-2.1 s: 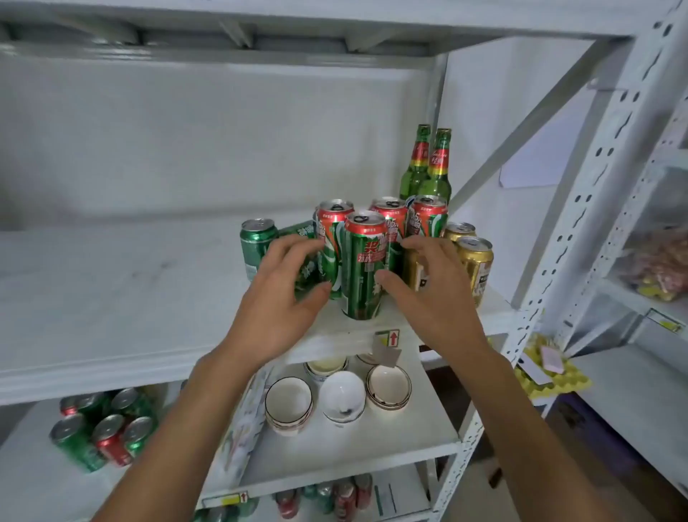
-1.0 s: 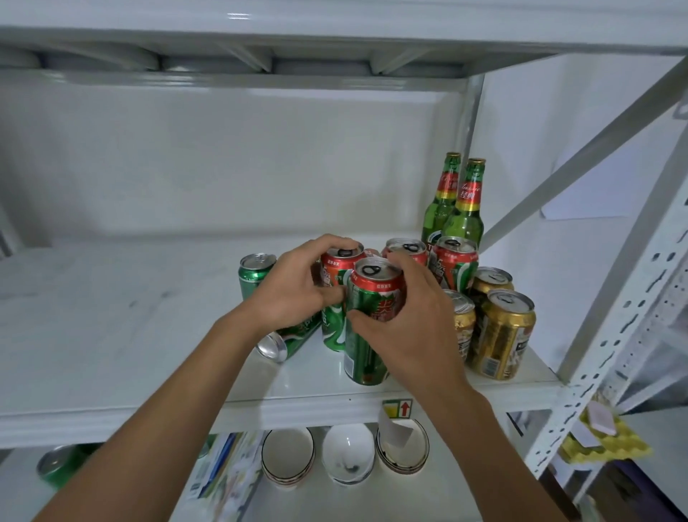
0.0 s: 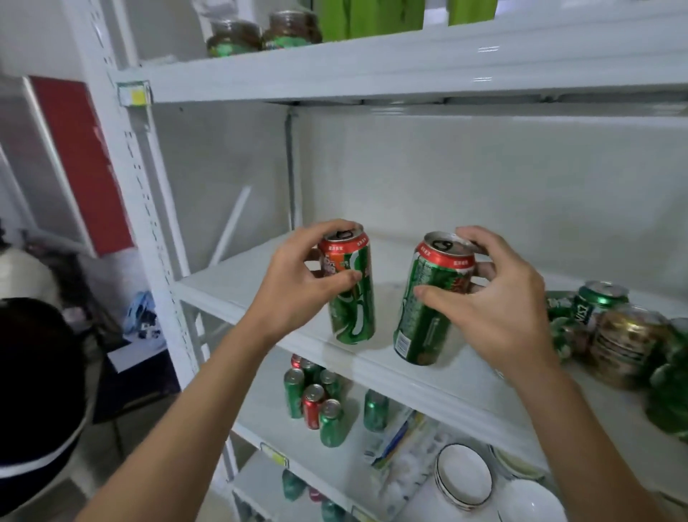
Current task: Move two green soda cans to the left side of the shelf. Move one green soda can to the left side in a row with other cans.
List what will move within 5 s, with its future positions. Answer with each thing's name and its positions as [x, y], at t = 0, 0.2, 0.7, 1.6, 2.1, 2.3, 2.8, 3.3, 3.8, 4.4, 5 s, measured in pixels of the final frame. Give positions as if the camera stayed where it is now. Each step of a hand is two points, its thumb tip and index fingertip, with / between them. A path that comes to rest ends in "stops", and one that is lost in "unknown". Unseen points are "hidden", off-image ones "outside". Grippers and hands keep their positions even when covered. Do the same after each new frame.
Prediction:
tall green can with red rim: [348, 286] [360, 282] [381, 291] [390, 288] stops
tall green can with red rim: [557, 342] [557, 342] [557, 342] [557, 342] [537, 363] [537, 356] [538, 337] [539, 316] [539, 309] [541, 302] [540, 303]
tall green can with red rim: [559, 305] [559, 305] [559, 305] [559, 305] [559, 305] [559, 305] [559, 305] [559, 305] [559, 305] [554, 283] [529, 262]
left hand: [355, 274]/[354, 227] [367, 269]/[366, 226] [389, 279]/[391, 243] [446, 251]/[448, 225] [596, 361]/[577, 328] [588, 353]/[580, 317] [599, 342]/[590, 310] [562, 313]/[559, 259] [558, 299]/[560, 244] [557, 302]/[557, 243] [553, 309]/[556, 251]
right hand: [417, 291]/[452, 232] [409, 286]/[442, 235] [410, 290]/[442, 249] [570, 290]/[564, 279] outside/[672, 223] [675, 221]/[660, 230] [625, 232]/[618, 247] [620, 267]/[608, 269] [592, 283]/[545, 286] [584, 282]/[559, 272] [515, 265]/[507, 243]

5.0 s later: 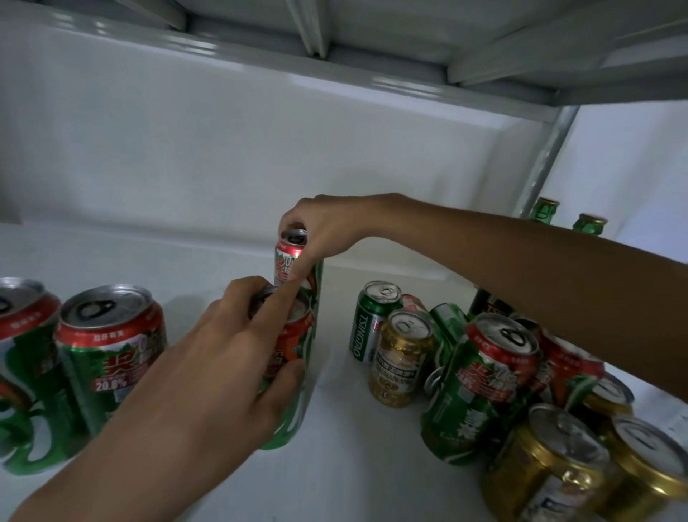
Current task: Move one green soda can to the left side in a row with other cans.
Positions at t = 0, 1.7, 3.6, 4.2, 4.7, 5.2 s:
tall green can with red rim: [417, 307] [417, 307] hidden [399, 277] [376, 260] [363, 264]
tall green can with red rim: [448, 330] [448, 330] hidden [455, 313] [444, 318] [433, 322]
left hand: [307, 368]/[309, 271] [430, 296]/[440, 304] [463, 322]/[462, 315] [406, 261]/[410, 267] [385, 223]/[388, 230] [371, 253]/[385, 234]
right hand: [286, 277]/[281, 244] [464, 307]/[452, 289] [495, 328]/[495, 335] [472, 332]/[479, 336] unknown

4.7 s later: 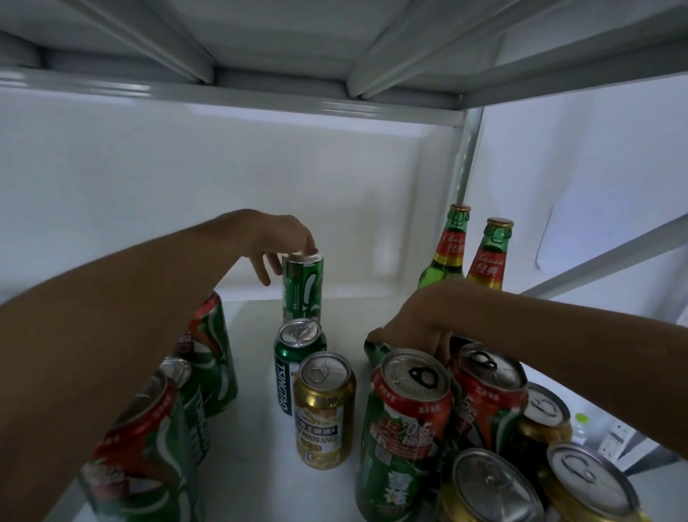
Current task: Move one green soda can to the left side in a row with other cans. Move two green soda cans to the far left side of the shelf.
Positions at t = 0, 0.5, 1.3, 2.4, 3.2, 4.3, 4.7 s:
tall green can with red rim: [303, 291] [290, 297] [283, 290] stops
tall green can with red rim: [373, 348] [366, 354] [359, 344] [329, 300] [317, 297] stops
left hand: [302, 251]/[310, 257] [289, 287]/[307, 262] [297, 291]/[327, 247] [229, 295]/[264, 252] outside unknown

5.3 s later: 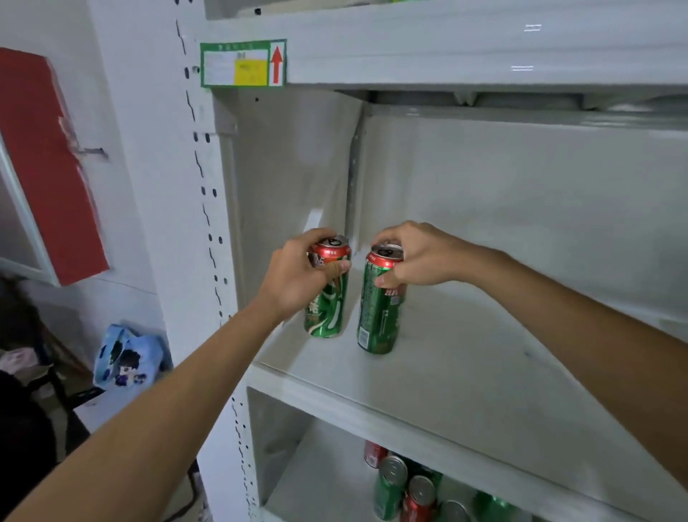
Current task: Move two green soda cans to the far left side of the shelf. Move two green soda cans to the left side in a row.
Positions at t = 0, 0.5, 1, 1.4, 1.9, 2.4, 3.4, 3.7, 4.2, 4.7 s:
tall green can with red rim: [327, 287] [363, 254] [358, 263] [359, 263] [366, 249] stops
tall green can with red rim: [382, 299] [401, 267] [398, 274] [399, 273] [399, 263] stops
tall green can with red rim: outside outside outside outside outside outside outside [482, 302] [415, 292] [413, 291]
tall green can with red rim: outside outside outside outside outside outside [536, 297] [373, 286] [336, 279] [336, 280]
left hand: [348, 264]/[337, 235] [382, 236]/[376, 214] [373, 244]/[369, 227] [377, 243]/[374, 233] [537, 253]/[549, 254] outside [570, 271]/[570, 242] [393, 254]/[390, 231] [348, 251]/[346, 234] [349, 260]/[348, 237]
right hand: [376, 282]/[369, 250] [395, 250]/[399, 233] [391, 255]/[396, 241] [394, 262]/[411, 235] outside outside outside [480, 296]/[494, 268] [406, 283]/[419, 264] [410, 291]/[442, 261]

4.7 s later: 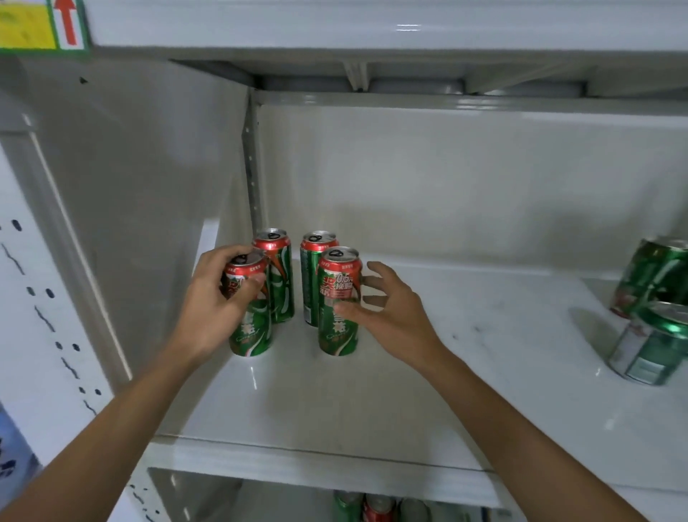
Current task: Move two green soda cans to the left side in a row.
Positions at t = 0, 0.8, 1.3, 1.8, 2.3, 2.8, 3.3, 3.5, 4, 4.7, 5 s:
tall green can with red rim: [339, 301] [343, 280] stops
tall green can with red rim: outside outside outside outside outside outside outside outside outside [430, 456] [342, 428]
left hand: [259, 279]/[254, 252] [614, 299]/[608, 282] outside outside outside outside outside unknown
right hand: [335, 304]/[364, 262] outside outside outside outside outside outside outside outside [381, 428]/[376, 353] [321, 392]/[322, 335]

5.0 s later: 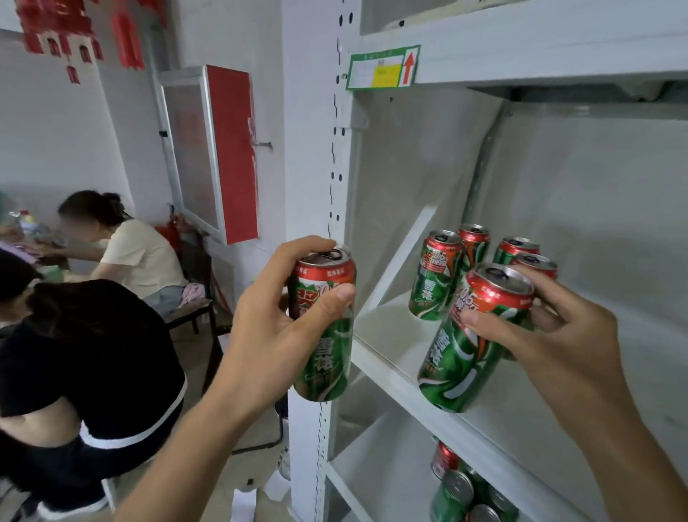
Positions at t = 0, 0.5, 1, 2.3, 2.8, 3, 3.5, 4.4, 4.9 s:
tall green can with red rim: [321, 325] [388, 282] [399, 265] [400, 254] hidden hidden hidden hidden hidden
tall green can with red rim: [473, 338] [467, 301] [444, 271] [411, 257] [445, 282] hidden hidden hidden hidden
left hand: [346, 290]/[336, 253] [411, 262]/[406, 234] [422, 251]/[424, 228] [416, 250]/[417, 226] outside unknown
right hand: [467, 327]/[484, 285] [461, 305]/[490, 262] [453, 287]/[482, 248] [434, 283]/[468, 249] outside unknown

